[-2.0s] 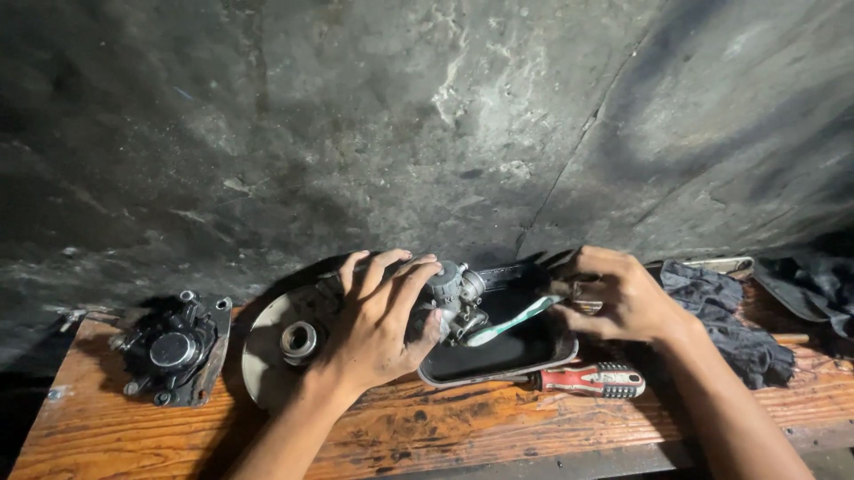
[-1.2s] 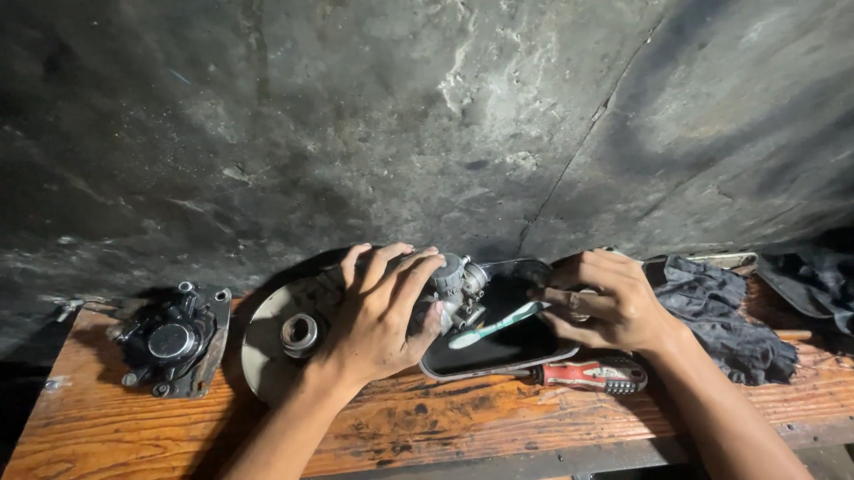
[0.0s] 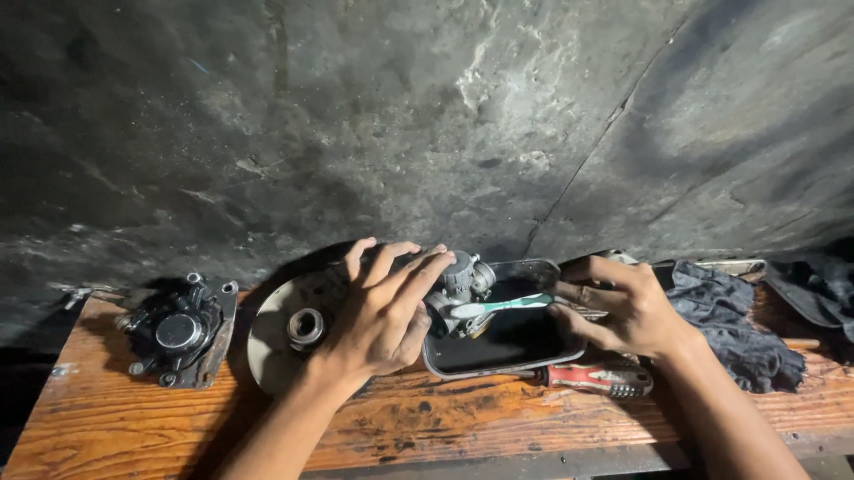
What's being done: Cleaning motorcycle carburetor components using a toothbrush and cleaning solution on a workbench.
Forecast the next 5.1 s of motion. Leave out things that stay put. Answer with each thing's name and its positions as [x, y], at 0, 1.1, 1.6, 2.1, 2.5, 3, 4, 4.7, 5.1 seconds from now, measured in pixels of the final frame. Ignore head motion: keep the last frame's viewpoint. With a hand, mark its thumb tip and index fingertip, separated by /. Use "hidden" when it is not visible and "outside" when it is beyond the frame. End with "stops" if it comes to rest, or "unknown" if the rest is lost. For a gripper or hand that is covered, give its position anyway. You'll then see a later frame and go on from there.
green and white toothbrush: [515, 304] [508, 332] [506, 332] [531, 305] [512, 295] [507, 297] [504, 291] [509, 292] [512, 286]
left hand: [418, 306]/[450, 258] [421, 306]/[451, 256] [421, 308]/[449, 256] [448, 311]/[447, 256] stops
right hand: [556, 307]/[550, 294] [549, 326]/[551, 319] [543, 329]/[537, 319] [572, 308]/[561, 287] [549, 306]/[556, 298] [554, 316]/[565, 317] [551, 297]/[540, 287] [552, 291]/[542, 284] [555, 284]/[549, 278]

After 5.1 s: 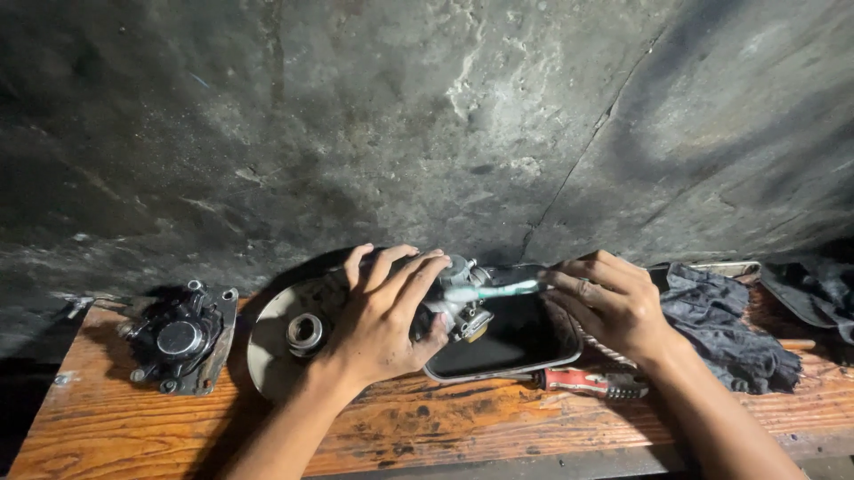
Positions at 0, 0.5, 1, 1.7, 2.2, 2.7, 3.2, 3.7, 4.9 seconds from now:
green and white toothbrush: [507, 289] [526, 285] [532, 281] [536, 275] [533, 306] [519, 319] [524, 330] [538, 312] [542, 306]
right hand: [549, 287]/[543, 281] [550, 288]/[549, 278] [558, 284]/[558, 272] [575, 280]/[576, 263] [565, 308]/[562, 285] [546, 315]/[566, 316] [553, 332]/[587, 325] [563, 311]/[593, 314] [577, 312]/[596, 306]

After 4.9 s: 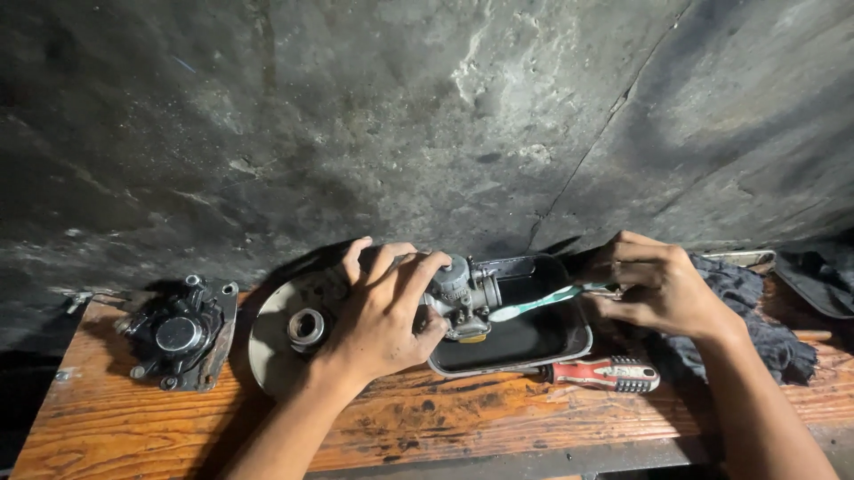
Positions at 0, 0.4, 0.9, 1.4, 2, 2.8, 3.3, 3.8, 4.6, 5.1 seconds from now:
green and white toothbrush: [550, 299] [540, 310] [546, 303] [559, 289] [559, 281] [540, 308] [544, 309] [559, 302] [528, 311] [517, 311]
left hand: [433, 310]/[444, 265] [446, 306]/[443, 265] [473, 322]/[445, 264] [470, 326]/[439, 270] [471, 325]/[440, 270] [441, 306]/[447, 262] [445, 304]/[443, 265] [441, 309]/[449, 255] stops
right hand: [587, 305]/[606, 298] [579, 306]/[581, 293] [580, 308]/[574, 291] [595, 300]/[585, 287] [594, 293]/[582, 270] [583, 315]/[577, 284] [584, 317]/[579, 297] [598, 313]/[594, 287] [578, 316]/[593, 314] [557, 313]/[564, 306]

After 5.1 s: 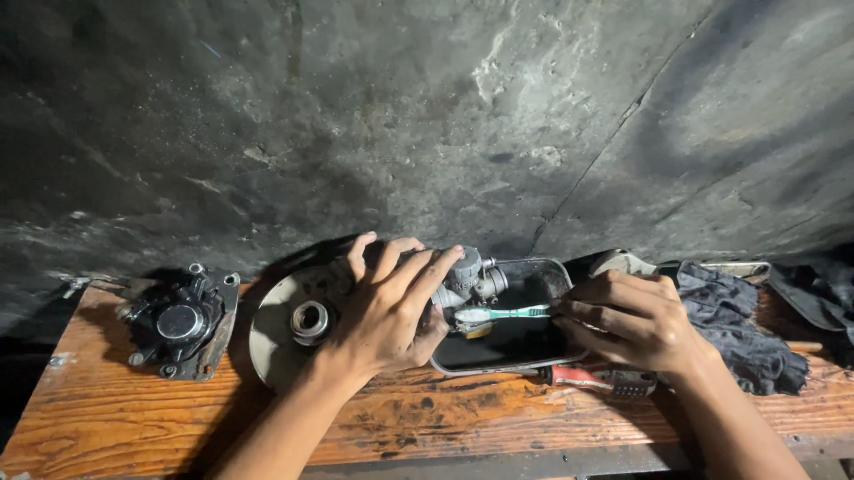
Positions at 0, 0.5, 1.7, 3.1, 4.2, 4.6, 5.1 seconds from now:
grey metal carburetor: [466, 287] [467, 290] [472, 307] [469, 294] stops
green and white toothbrush: [520, 312] [525, 321] [556, 272] [559, 267] [529, 315] [531, 310] [525, 297]
left hand: [444, 311]/[457, 248] [446, 314]/[459, 251] [443, 300]/[469, 282] [447, 304]/[464, 254] [470, 346]/[467, 256] stops
right hand: [561, 316]/[568, 309] [566, 330]/[568, 318] [602, 293]/[615, 282] [617, 284]/[606, 263] [573, 328]/[562, 304] [574, 321]/[582, 302] [576, 305]/[568, 291]

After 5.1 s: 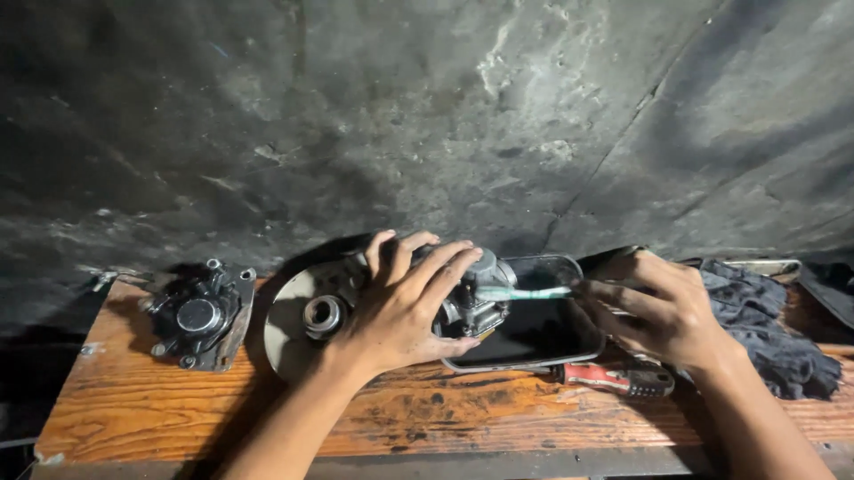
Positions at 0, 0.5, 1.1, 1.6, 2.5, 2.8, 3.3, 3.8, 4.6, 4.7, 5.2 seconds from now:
green and white toothbrush: [536, 293] [541, 315] [542, 308] [552, 301] [537, 320] [543, 311] [540, 315] [537, 312] [535, 309] [544, 305] [545, 304]
right hand: [589, 302]/[580, 287] [585, 325]/[589, 301] [583, 320]/[603, 304] [595, 317]/[601, 291] [566, 320]/[574, 304] [574, 319]/[580, 294] [586, 339]/[575, 302] [587, 322]/[567, 296] [580, 299]/[565, 288] stops

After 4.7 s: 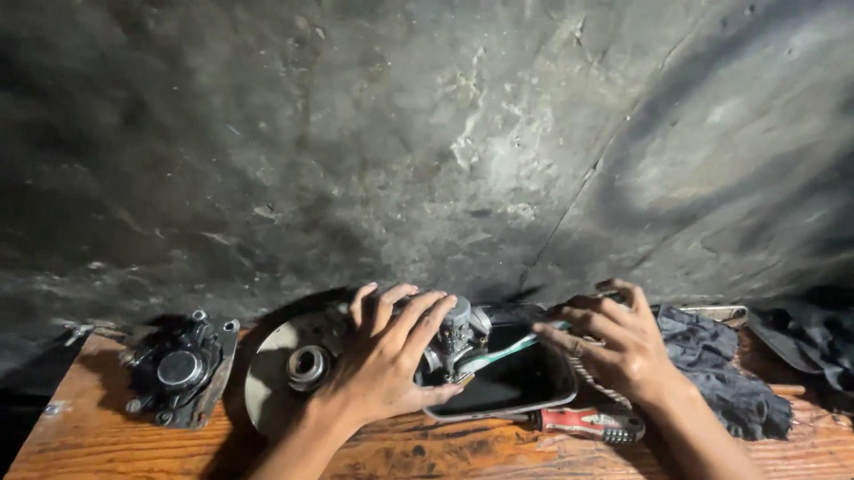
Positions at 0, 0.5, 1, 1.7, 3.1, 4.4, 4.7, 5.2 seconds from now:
green and white toothbrush: [518, 347] [519, 346] [525, 344] [519, 351] [532, 342] [536, 346] [541, 339] [543, 333]
right hand: [546, 337]/[537, 326] [548, 337]/[538, 327] [570, 332]/[551, 325] [556, 340]/[542, 327] [576, 324]/[561, 314] [583, 334]/[561, 319] [575, 319]/[567, 310] [576, 317]/[570, 304]

